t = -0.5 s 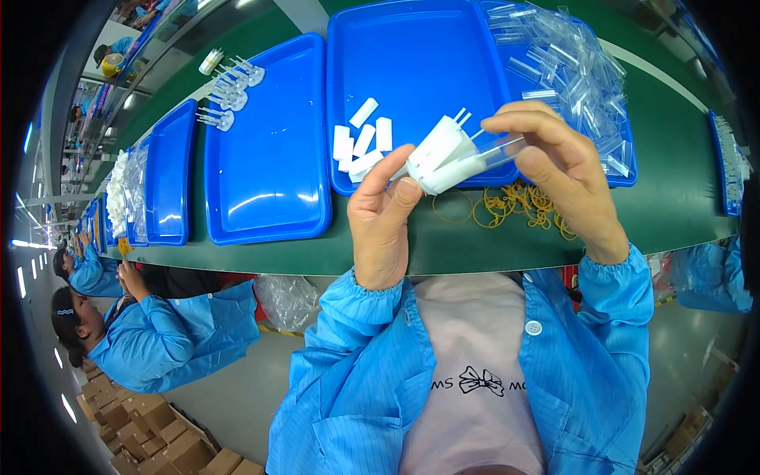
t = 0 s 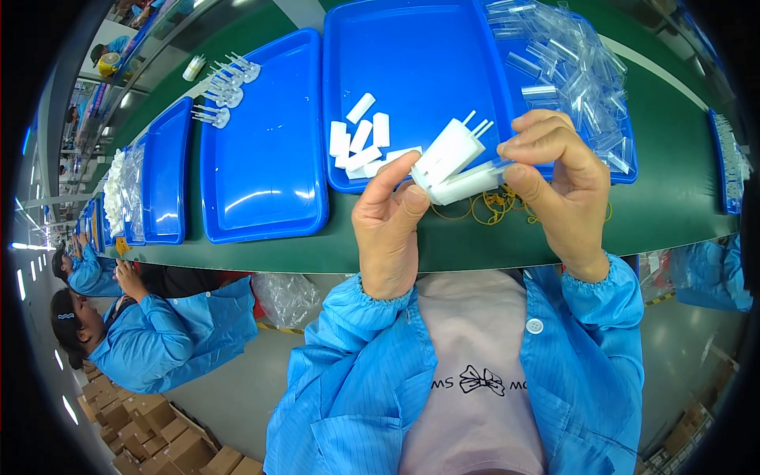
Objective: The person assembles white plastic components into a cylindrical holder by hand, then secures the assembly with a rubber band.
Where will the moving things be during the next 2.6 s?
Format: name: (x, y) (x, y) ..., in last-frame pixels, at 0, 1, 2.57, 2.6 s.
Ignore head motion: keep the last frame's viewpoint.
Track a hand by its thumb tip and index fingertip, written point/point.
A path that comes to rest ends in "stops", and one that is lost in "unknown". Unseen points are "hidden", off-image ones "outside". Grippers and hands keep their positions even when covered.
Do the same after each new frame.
pronged holder with white sleeves: (448, 157) (455, 155) (473, 186) (473, 186)
clear plastic tube: (470, 183) (473, 187) (490, 209) (489, 210)
left hand: (421, 191)/(411, 154) (433, 191)/(421, 157) (464, 230)/(446, 168) (464, 230)/(447, 167)
right hand: (500, 173)/(511, 161) (495, 172)/(507, 165) (560, 125)/(538, 86) (559, 131)/(535, 92)

